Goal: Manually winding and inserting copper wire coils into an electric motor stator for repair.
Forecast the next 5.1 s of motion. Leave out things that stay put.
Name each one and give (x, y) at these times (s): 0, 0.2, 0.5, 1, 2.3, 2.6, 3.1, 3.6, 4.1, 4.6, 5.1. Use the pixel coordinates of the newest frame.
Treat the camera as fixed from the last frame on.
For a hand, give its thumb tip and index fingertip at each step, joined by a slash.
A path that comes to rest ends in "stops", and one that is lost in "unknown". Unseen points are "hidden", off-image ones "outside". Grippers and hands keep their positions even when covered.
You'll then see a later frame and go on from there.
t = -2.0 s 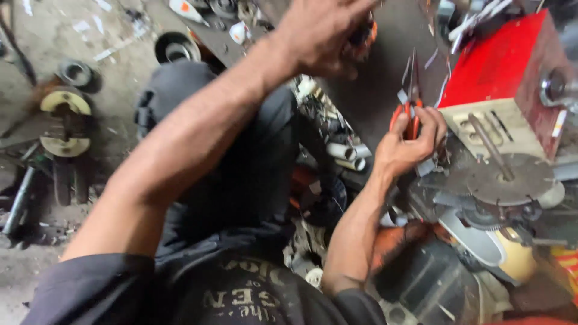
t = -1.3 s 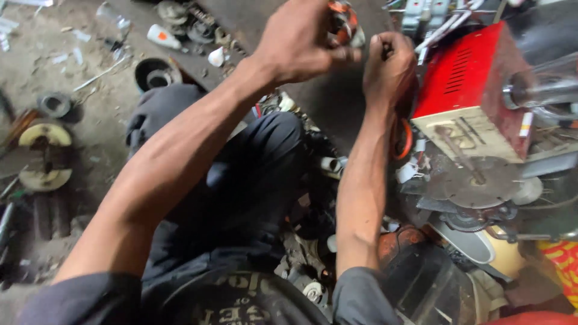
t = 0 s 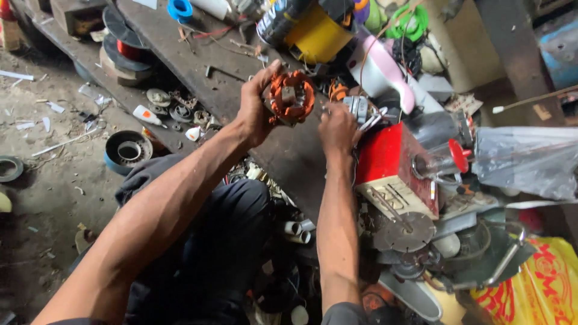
copper-wound motor stator: (290, 97) (293, 100) (298, 108) (295, 148) stops
left hand: (276, 61)/(284, 74) (278, 68)/(290, 82) (282, 76)/(303, 92) (273, 73)/(275, 73) (260, 178)/(260, 176) (296, 183)/(298, 187) (289, 184)/(290, 182) (284, 172)/(287, 168) (284, 178)/(285, 174) (294, 176)/(297, 174) (288, 181)/(291, 180)
right hand: (327, 113)/(325, 105) (317, 129)/(335, 105) (284, 131)/(297, 120) (288, 177)/(301, 141) (308, 180)/(315, 176) (283, 192)/(286, 192) (296, 165)/(296, 164) (302, 164)/(303, 163) (304, 175)/(305, 174) (292, 183)/(291, 181) (291, 170)/(293, 163)

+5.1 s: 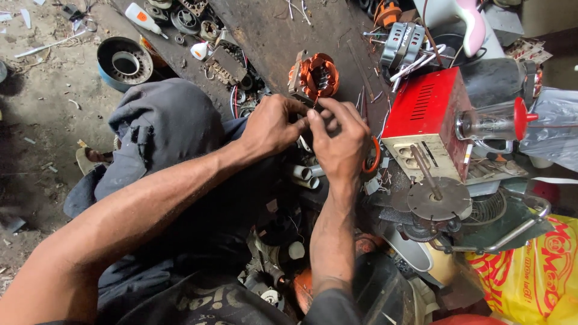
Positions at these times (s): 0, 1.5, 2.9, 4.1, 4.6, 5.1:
left hand: (306, 122)/(310, 121) (312, 125)/(309, 126) (323, 147)/(317, 145) (320, 234)/(323, 226) (289, 164)/(277, 171) (256, 125)/(252, 126)
right hand: (313, 111)/(317, 101) (339, 118)/(332, 124) (331, 190)/(320, 194) (326, 214)/(329, 215) (318, 145)/(349, 132) (283, 119)/(309, 99)

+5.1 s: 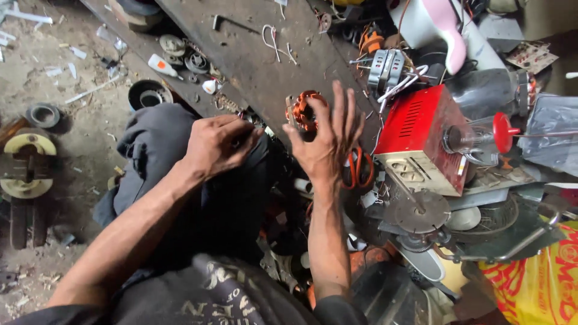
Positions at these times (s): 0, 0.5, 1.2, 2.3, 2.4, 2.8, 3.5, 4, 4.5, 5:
left hand: (255, 130)/(251, 132) (266, 136)/(262, 138) (280, 132)/(278, 141) (293, 135)/(299, 124) (296, 132)/(300, 123) (296, 132)/(298, 124) (288, 141)/(292, 116) (223, 158)/(219, 123) (174, 140)/(164, 123) (217, 154)/(213, 148)
right hand: (283, 123)/(305, 102) (287, 119)/(288, 117) (243, 171)/(251, 161) (293, 121)/(296, 122) (295, 120)/(298, 121) (293, 120)/(301, 118) (311, 151)/(329, 140) (296, 140)/(319, 123) (299, 134)/(300, 126) (291, 131)/(292, 131)

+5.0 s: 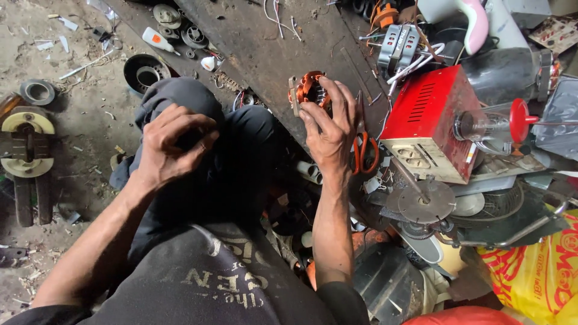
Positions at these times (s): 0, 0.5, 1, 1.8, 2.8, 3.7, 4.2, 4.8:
left hand: (219, 132)/(214, 126) (214, 130)/(212, 127) (214, 133)/(212, 129) (210, 133)/(209, 131) (297, 102)/(291, 117) (249, 180)/(253, 189) (204, 257)/(209, 266) (221, 185)/(224, 190)
right hand: (298, 108)/(298, 108) (298, 116)/(303, 114) (294, 110)/(301, 107) (305, 123)/(314, 121) (266, 175)/(274, 174) (318, 173)/(330, 157) (294, 94)/(317, 85) (293, 120)/(303, 85)

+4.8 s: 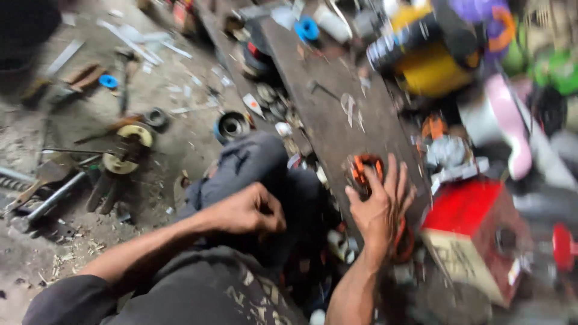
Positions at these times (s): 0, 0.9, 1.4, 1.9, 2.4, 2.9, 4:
piece of white string: (350, 110) (331, 119) (321, 169) (276, 194) (280, 218) (261, 171) (251, 172)
left hand: (278, 229)/(278, 234) (326, 112)/(325, 108) (313, 168)/(312, 170) (269, 231)/(278, 222) (266, 216)/(271, 215) (252, 175)/(259, 169) (235, 178)/(239, 171)
right hand: (347, 192)/(363, 167) (346, 248)/(353, 239) (334, 228)/(335, 222) (301, 201)/(285, 191) (292, 201)/(283, 200) (297, 206)/(288, 202) (262, 179)/(253, 175)

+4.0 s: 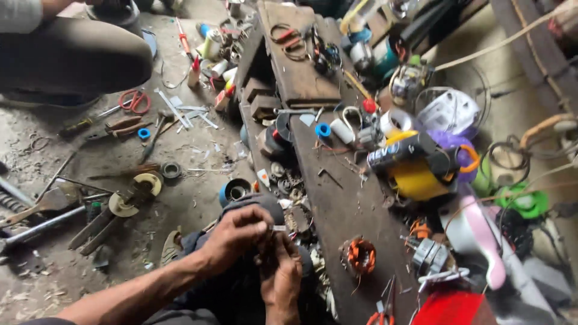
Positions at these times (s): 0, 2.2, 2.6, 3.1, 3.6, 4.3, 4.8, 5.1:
copper-wound motor stator: (359, 255) (359, 255) (366, 256) (399, 266) stops
piece of white string: (278, 228) (372, 304) (353, 307) (340, 295) stops
left hand: (264, 230)/(269, 225) outside (338, 262)/(387, 240) (338, 202)/(345, 186) (336, 200)/(338, 194) (337, 204)/(339, 198) stops
right hand: (281, 238)/(273, 232) outside outside/(388, 324) (355, 298)/(351, 298) (355, 294)/(353, 294) stops

